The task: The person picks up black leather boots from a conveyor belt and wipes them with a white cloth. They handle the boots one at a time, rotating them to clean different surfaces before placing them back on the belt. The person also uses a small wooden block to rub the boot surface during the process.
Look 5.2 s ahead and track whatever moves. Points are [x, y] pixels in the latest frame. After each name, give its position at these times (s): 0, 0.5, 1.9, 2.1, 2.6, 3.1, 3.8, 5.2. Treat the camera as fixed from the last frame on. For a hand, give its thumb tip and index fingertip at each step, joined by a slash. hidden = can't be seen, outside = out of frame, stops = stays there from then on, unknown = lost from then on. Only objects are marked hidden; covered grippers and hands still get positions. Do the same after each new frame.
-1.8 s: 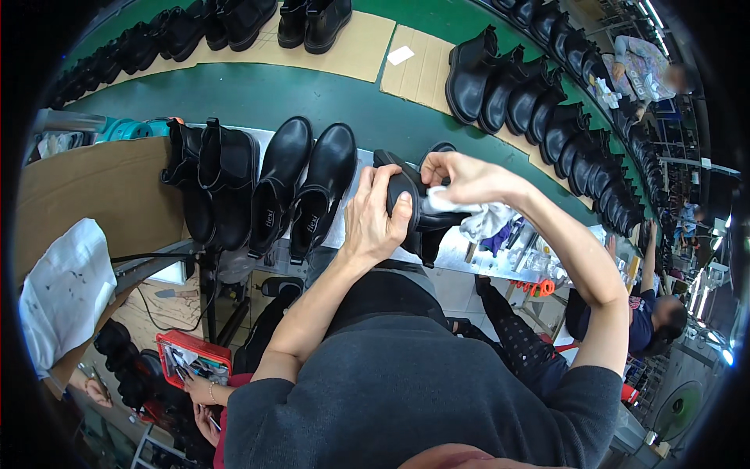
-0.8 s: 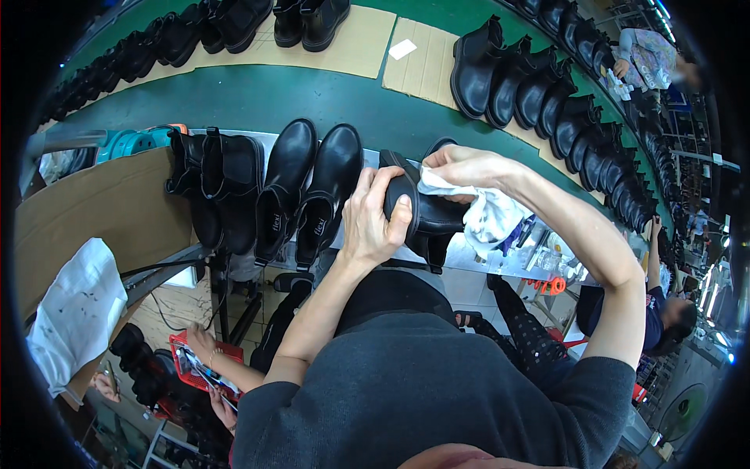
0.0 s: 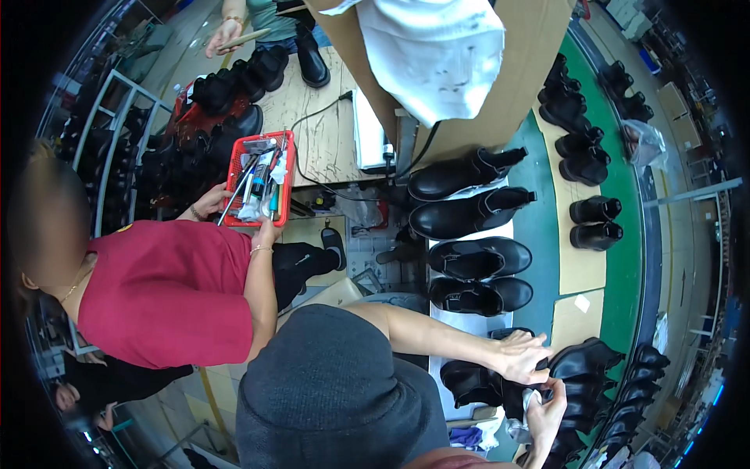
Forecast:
black leather ankle boot: [506, 381] [507, 377] [503, 380] [502, 380] [501, 384] [490, 341] [493, 332] [493, 332]
stained white cloth: [525, 416] [518, 421] [519, 423] [521, 421] [515, 429] [429, 458] [454, 450] [451, 392]
thin wooden stick: [466, 422] [466, 422] [466, 422] [466, 422] [466, 422] [466, 422] [515, 439] hidden
long flat tan wooden block: [245, 39] [245, 39] [245, 39] [245, 39] [245, 39] [245, 39] [245, 39] [351, 319]
left hand: [541, 376]/[539, 356] [537, 379]/[538, 356] [527, 382]/[531, 361] [526, 385]/[530, 363] [525, 383]/[527, 364] [469, 323]/[466, 322] [492, 412]/[508, 387] [304, 293]/[349, 277]
right hand: [535, 394]/[542, 386] [539, 387]/[542, 385] [530, 387]/[534, 382] [537, 384]/[536, 383] [526, 396]/[534, 382] [454, 448]/[455, 443] [479, 444]/[489, 432] [452, 385]/[460, 350]

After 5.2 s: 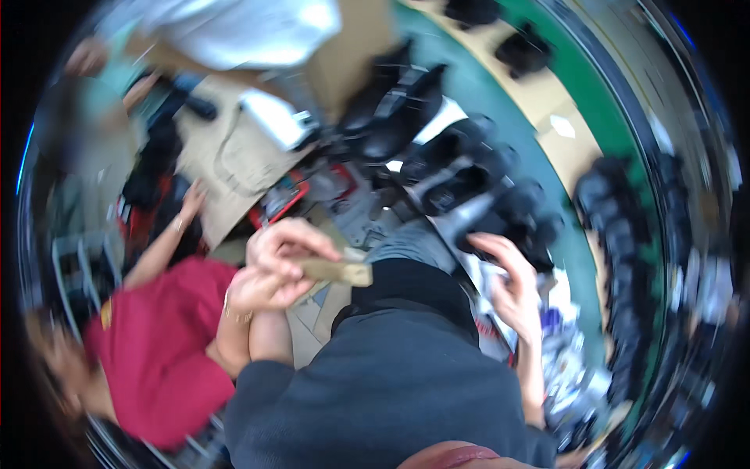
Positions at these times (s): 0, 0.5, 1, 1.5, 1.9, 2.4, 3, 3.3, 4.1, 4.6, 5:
black leather ankle boot: [492, 209] [492, 209] [492, 209] [492, 209] [492, 209] [492, 209] [531, 210] [561, 212] [555, 207] [563, 217] [565, 227]
stained white cloth: [495, 287] [532, 288] [524, 314] [520, 318] [516, 337] [520, 342] [533, 338] [546, 308] [570, 245] [577, 245] [582, 246]
long flat tan wooden block: [334, 272] [476, 250] [587, 292] [569, 300] [564, 335] [557, 339] stops
left hand: [299, 284]/[327, 242] [436, 239]/[451, 220] [576, 281]/[588, 259] [579, 261]/[572, 273] [574, 260]/[574, 257] [469, 262]/[488, 252] [514, 245]/[528, 197] [551, 250]/[552, 192] [543, 246]/[549, 189] [551, 252]/[558, 198] [554, 261]/[561, 204]
right hand: [492, 279]/[475, 240] [477, 277]/[494, 226] [536, 306]/[554, 283] [526, 309]/[547, 289] [537, 340]/[546, 337] [542, 329]/[546, 321] [556, 319]/[551, 306] [562, 290]/[559, 278] [569, 240]/[579, 222] [577, 244]/[587, 233] [582, 250]/[592, 241]

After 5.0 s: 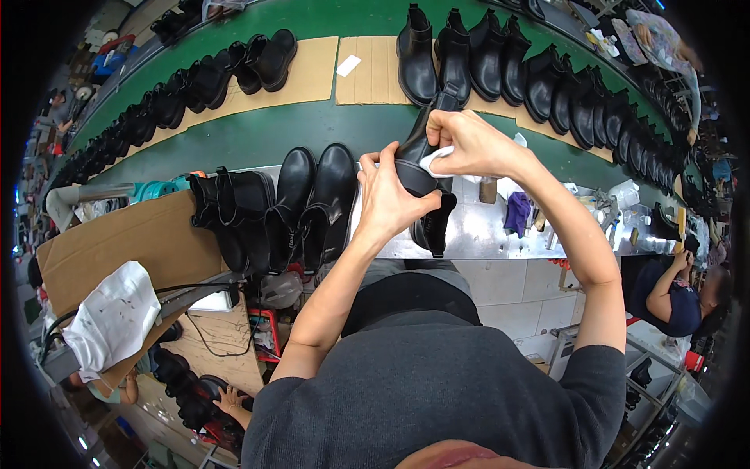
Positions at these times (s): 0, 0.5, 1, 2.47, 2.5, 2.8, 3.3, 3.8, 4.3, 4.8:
black leather ankle boot: [422, 150] [426, 151] [424, 153] [364, 138] [362, 139] [355, 133] [354, 126] [382, 129] [393, 121] [372, 153]
stained white cloth: [436, 161] [448, 165] [437, 162] [387, 157] [384, 155] [386, 149] [373, 135] [521, 206] [551, 265] [580, 270]
left hand: [433, 197]/[389, 145] [437, 198]/[392, 147] [437, 200]/[391, 147] [364, 179]/[328, 152] [363, 179]/[327, 152] [351, 168]/[327, 146] [344, 156]/[326, 138] [356, 149]/[330, 125] [357, 125]/[339, 109] [316, 113]/[319, 115]
right hand: [439, 164]/[443, 142] [442, 166]/[444, 144] [435, 163]/[442, 144] [379, 163]/[350, 132] [376, 160]/[348, 129] [377, 154]/[344, 125] [362, 141]/[337, 113] [534, 194]/[523, 178] [566, 255]/[574, 243] [597, 237]/[600, 229]

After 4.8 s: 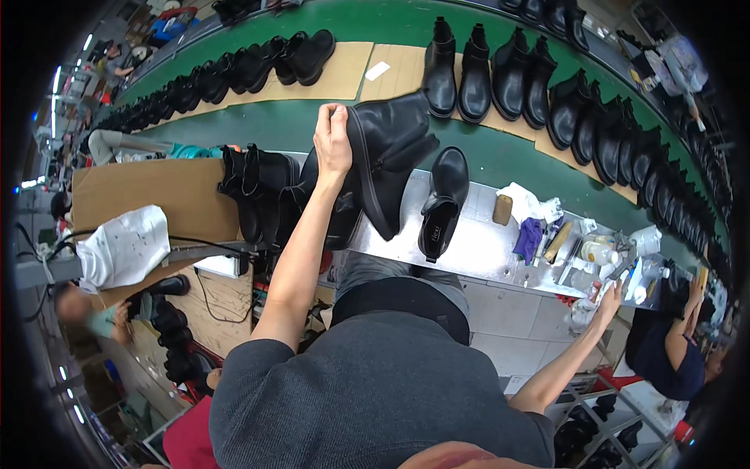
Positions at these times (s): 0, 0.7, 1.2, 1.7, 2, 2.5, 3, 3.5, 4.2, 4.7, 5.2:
black leather ankle boot: [387, 152] [386, 222] [385, 221] [391, 224] [395, 227] [393, 228] [398, 232] [374, 175] [389, 143] [411, 151] [416, 144]
stained white cloth: [586, 312] [424, 197] [436, 198] [441, 199] [451, 197] [447, 218] [444, 209] [515, 230] [498, 233] stops
small white cloth: [520, 199] [520, 199] [520, 199] [520, 199] [520, 199] [520, 199] [520, 199] [520, 199] [526, 199] [547, 213] [596, 268]
left hand: [340, 107]/[345, 111] [357, 163]/[359, 162] [364, 168]/[363, 166] [369, 170]/[368, 165] [375, 171]/[373, 167] [377, 175]/[372, 168] [379, 175]/[376, 167] [313, 144]/[326, 136] [366, 162]/[340, 143] [388, 177]/[361, 150] [391, 169]/[364, 141]
right hand: [610, 279]/[614, 273] [384, 186]/[381, 156] [388, 179]/[387, 164] [393, 180]/[391, 165] [396, 174]/[396, 164] [396, 181]/[395, 170] [400, 179]/[400, 169] [534, 199]/[534, 189] [540, 202]/[540, 199] [551, 214]/[548, 202] [600, 256]/[601, 251]

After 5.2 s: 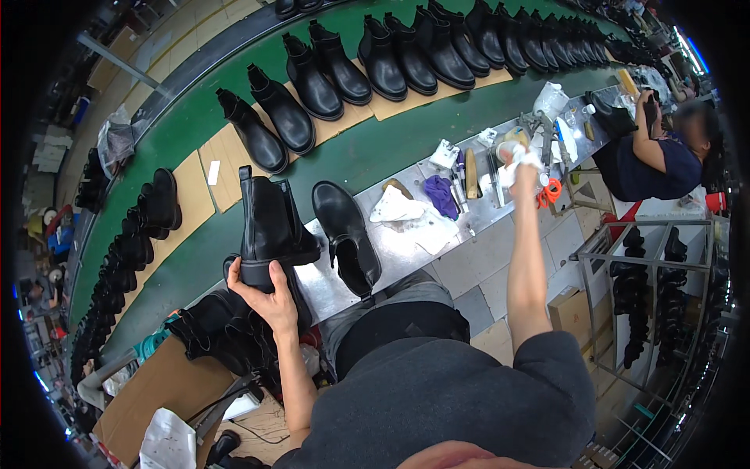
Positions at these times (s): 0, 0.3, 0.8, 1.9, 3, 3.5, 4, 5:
black leather ankle boot: [273, 226] [271, 233] [262, 230] [252, 213] [247, 243] [243, 234] [245, 260] [292, 253]
small white cloth: [519, 164] [470, 207] [426, 177] [305, 227] [280, 245] [260, 235] [282, 259] [383, 177]
small plastic bottle of pale liquid: [516, 152] [493, 168] [512, 159] stops
left hand: [272, 264]/[238, 260] [280, 267]/[239, 260] [288, 264]/[238, 262] [283, 259]/[260, 247] [270, 279]/[226, 272] [270, 269]/[218, 275] [260, 291]/[226, 283] [317, 286]/[279, 289]
right hand: [514, 151]/[511, 146] [474, 198]/[482, 179] [410, 181]/[398, 155] [278, 235]/[283, 227] [259, 259]/[251, 226] [236, 260]/[243, 217] [275, 264]/[244, 238] [365, 192]/[358, 186]

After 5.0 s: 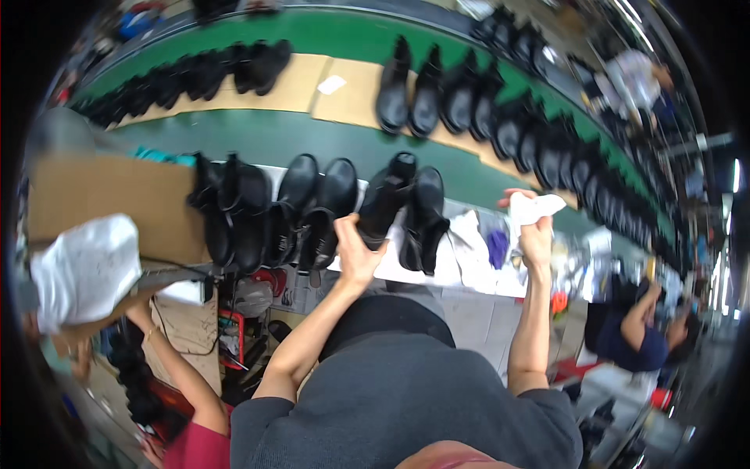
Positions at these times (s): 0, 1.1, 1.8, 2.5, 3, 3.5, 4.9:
black leather ankle boot: [387, 199] [403, 218] [403, 218] [386, 211] [366, 213] [384, 230] [391, 280]
black leather ankle boot: [424, 219] [477, 187] [431, 240] [457, 248] [467, 238] [423, 235] [476, 298]
small white cloth: [531, 210] [543, 250] [528, 247] stops
left hand: [385, 241]/[357, 215] [482, 234]/[461, 186] [379, 238]/[372, 212] [385, 240]/[400, 226] [352, 217]/[365, 204] [407, 198]/[372, 164] [427, 251]/[412, 214]
right hand: [509, 208]/[504, 201] [537, 247]/[537, 242] [461, 251]/[458, 238] [460, 270]/[454, 249] [489, 246]/[483, 225] [417, 204]/[453, 187] [475, 250]/[454, 238]

